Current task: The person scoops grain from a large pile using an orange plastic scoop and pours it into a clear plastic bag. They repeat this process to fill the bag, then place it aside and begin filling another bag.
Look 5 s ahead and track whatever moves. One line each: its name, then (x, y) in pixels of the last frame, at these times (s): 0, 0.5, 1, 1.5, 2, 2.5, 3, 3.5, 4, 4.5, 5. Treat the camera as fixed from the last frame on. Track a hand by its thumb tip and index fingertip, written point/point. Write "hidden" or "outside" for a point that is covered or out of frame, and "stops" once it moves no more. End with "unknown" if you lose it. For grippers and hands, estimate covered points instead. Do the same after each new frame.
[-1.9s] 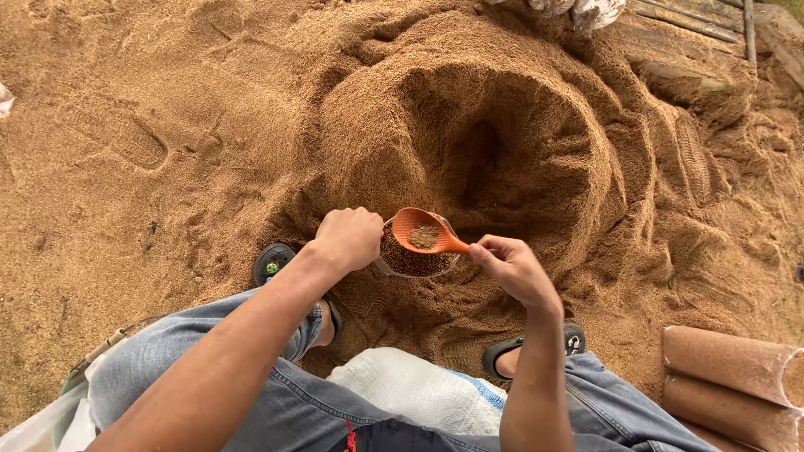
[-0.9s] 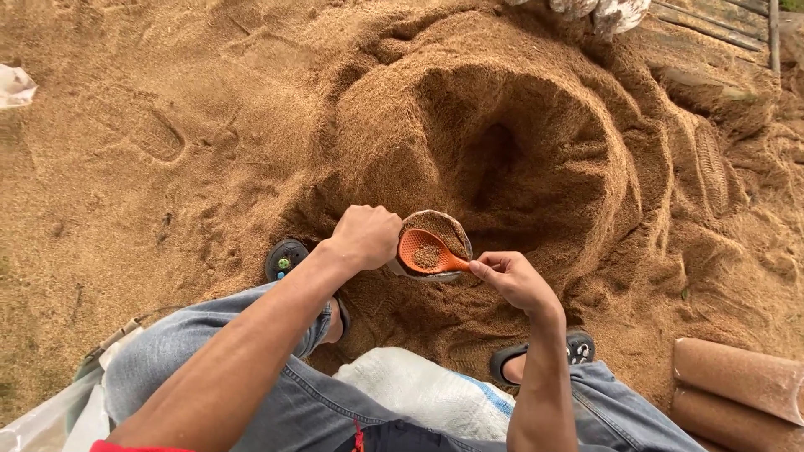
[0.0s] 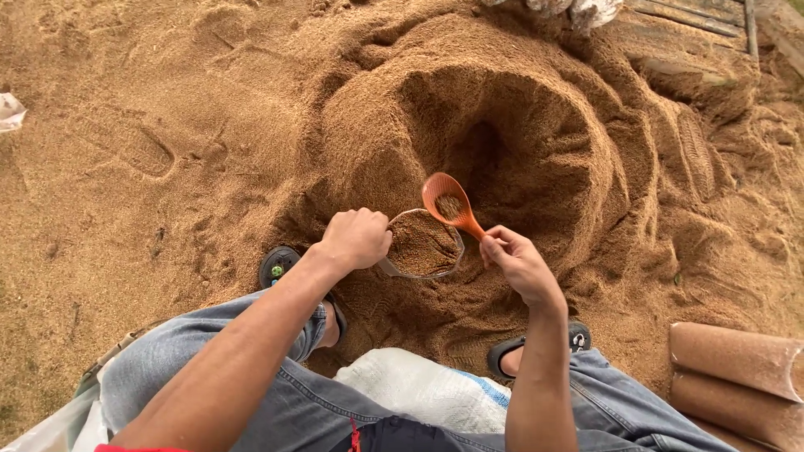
orange plastic scoop: (452, 207) (463, 200) outside outside (799, 448) (781, 444) outside (641, 262) (385, 216) (160, 337) (190, 370)
clear plastic bag full of grain: (421, 244) (434, 246) (728, 268) outside outside outside outside stops
left hand: (388, 236)/(374, 241) (399, 231)/(392, 240) (710, 238)/(676, 261) (762, 374)/(732, 371) (752, 394)/(730, 389) (758, 421)/(712, 392) outside (598, 298)/(595, 270) (380, 236)/(382, 217) (216, 317)/(210, 315) (115, 440)/(63, 440)
right hand: (485, 240)/(477, 248) (468, 243)/(468, 262) outside outside outside outside outside (641, 304)/(645, 304) (443, 263)/(426, 241) (213, 352)/(189, 334) (229, 347)/(242, 340)

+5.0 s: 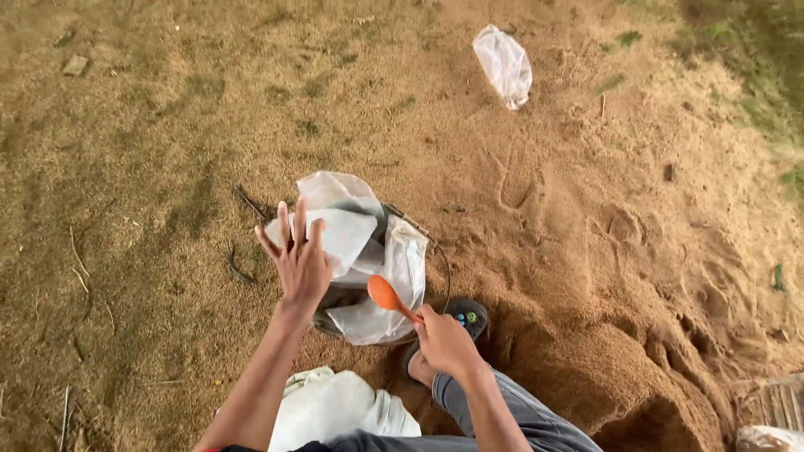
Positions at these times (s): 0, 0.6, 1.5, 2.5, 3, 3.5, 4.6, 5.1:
orange plastic scoop: (388, 296) (400, 284) (664, 371) outside outside outside outside outside
clear plastic bag: (334, 236) (343, 242) (538, 277) outside outside outside outside outside
left hand: (315, 251)/(321, 224) (347, 245)/(346, 257) (553, 312)/(552, 318) outside outside outside outside (750, 451)/outside
right hand: (417, 324)/(420, 329) (448, 312)/(446, 311) (573, 375)/(589, 386) outside outside outside outside outside

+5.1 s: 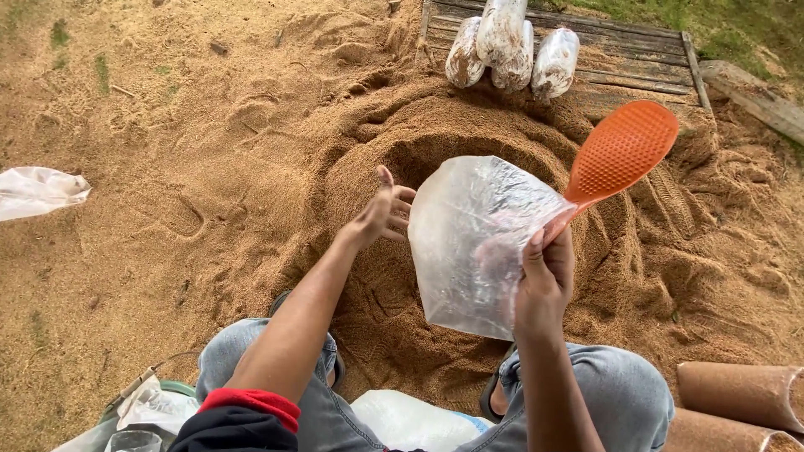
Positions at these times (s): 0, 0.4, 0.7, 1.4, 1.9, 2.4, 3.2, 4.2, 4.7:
orange plastic scoop: (616, 157) (620, 160) (635, 162) (501, 169) (478, 197) (466, 241) (446, 291) (467, 233) (461, 318)
clear plastic bag: (480, 245) (491, 239) (465, 216) (454, 270) (435, 273) (384, 273) (391, 290) (401, 267) (399, 271)
left hand: (383, 163)/(418, 191) (395, 148)/(415, 162) (355, 119)/(355, 168) (415, 237)/(415, 242) (418, 260)/(440, 267) (357, 256)/(394, 236) (360, 271)/(401, 248) (377, 284)/(396, 251) (372, 280)/(383, 249)
right hand: (543, 234)/(528, 220) (555, 233)/(537, 206) (572, 222)/(569, 224) (470, 243)/(479, 237) (477, 265)/(479, 263) (479, 270)/(472, 286) (464, 303)/(460, 310) (487, 284)/(480, 259) (460, 347)/(452, 335)

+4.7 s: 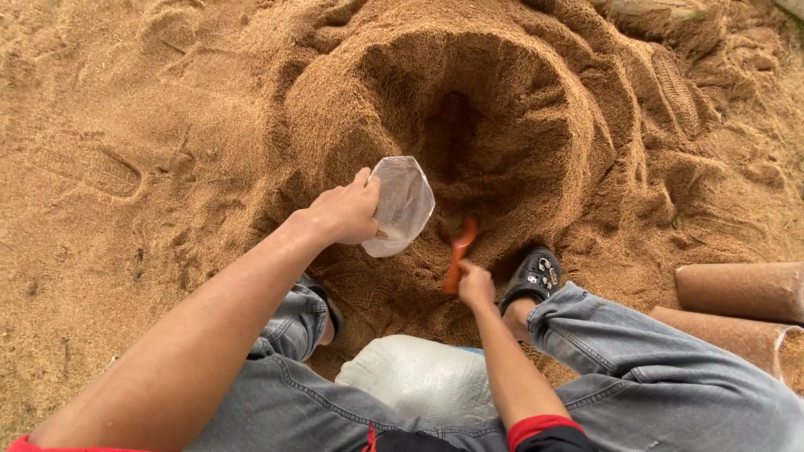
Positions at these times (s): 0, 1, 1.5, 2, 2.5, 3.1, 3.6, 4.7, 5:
orange plastic scoop: (461, 249) (471, 233) (443, 229) (455, 174) (500, 185) (468, 222) (453, 197) (470, 202) (461, 199)
clear plastic bag: (397, 207) (402, 212) (400, 219) (404, 211) (402, 200) (398, 202) (395, 203) (380, 195) (401, 192)
left hand: (366, 222)/(373, 183) (372, 214)/(377, 178) (368, 216)/(376, 192) (369, 210)/(382, 180) (363, 213)/(377, 169) (359, 223)/(379, 187) (344, 195)/(378, 159) (351, 208)/(365, 155) (346, 199)/(384, 179)
right hand: (463, 279)/(452, 267) (479, 257)/(476, 257) (449, 244)/(446, 249) (487, 192)/(489, 202) (500, 228)/(503, 207) (473, 260)/(474, 250) (475, 223)/(470, 228) (471, 239)/(474, 225) (462, 233)/(460, 228)

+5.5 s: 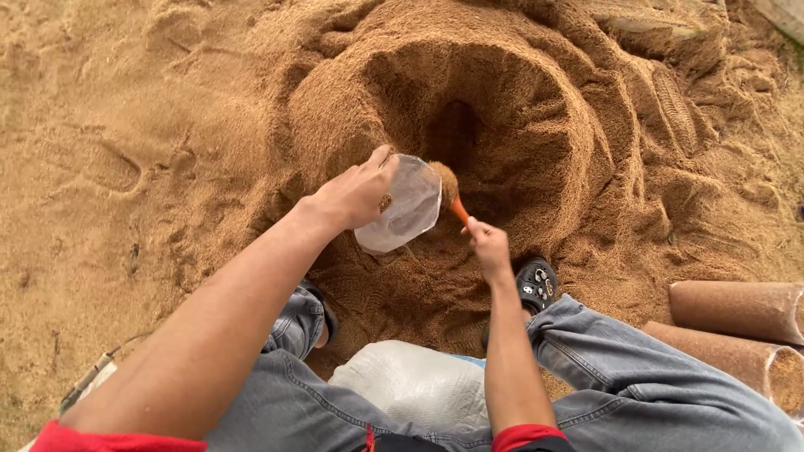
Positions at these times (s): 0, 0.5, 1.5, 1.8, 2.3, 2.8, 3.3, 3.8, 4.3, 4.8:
orange plastic scoop: (450, 192) (435, 171) (455, 205) (447, 212) (453, 162) (506, 188) (475, 193) (450, 215) (461, 156) (506, 147)
left hand: (367, 209)/(396, 160) (368, 200)/(381, 170) (373, 197)/(390, 181) (375, 204)/(374, 204) (381, 214)/(369, 213) (379, 210)/(364, 211) (377, 210)/(370, 208) (374, 206)/(372, 202) stops
right hand: (471, 220)/(460, 236) (481, 210)/(472, 197) (457, 234)/(459, 231) (462, 226)/(448, 232) (497, 190)/(486, 207) (502, 213)/(508, 206) (480, 223)/(475, 217) (468, 225)/(453, 233) (512, 178)/(496, 199) (534, 186)/(521, 188)

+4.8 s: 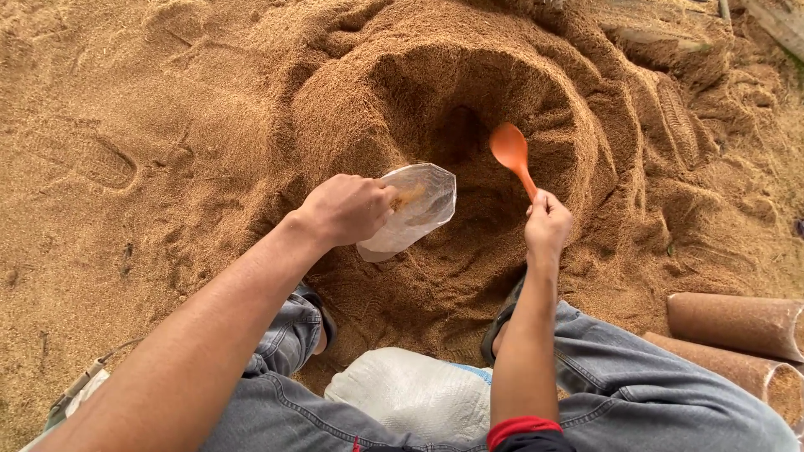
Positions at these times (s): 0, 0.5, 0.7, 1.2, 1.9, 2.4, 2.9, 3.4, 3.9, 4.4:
orange plastic scoop: (514, 154) (436, 236) (443, 229) (488, 166) (509, 213) (436, 225) (458, 167) (414, 194) (489, 128) (513, 196)
clear plastic bag: (410, 210) (414, 207) (414, 208) (414, 209) (413, 208) (377, 194) (385, 213) (370, 201) (382, 202) (410, 208)
left hand: (385, 213)/(380, 204) (396, 212)/(387, 205) (404, 211)/(396, 208) (404, 228)/(401, 213) (389, 248)/(376, 245) (391, 231)/(383, 235) (387, 235)/(425, 226) (406, 234)/(409, 239) (395, 234)/(398, 222) (384, 237)/(400, 232)
right hand: (541, 195)/(527, 196) (435, 249)/(434, 232) (456, 239)/(447, 234) (533, 200)/(519, 201) (506, 238)/(506, 229) (453, 254)/(446, 255) (494, 200)/(479, 207) (467, 210)/(461, 217) (527, 189)/(521, 181) (507, 232)/(507, 226)

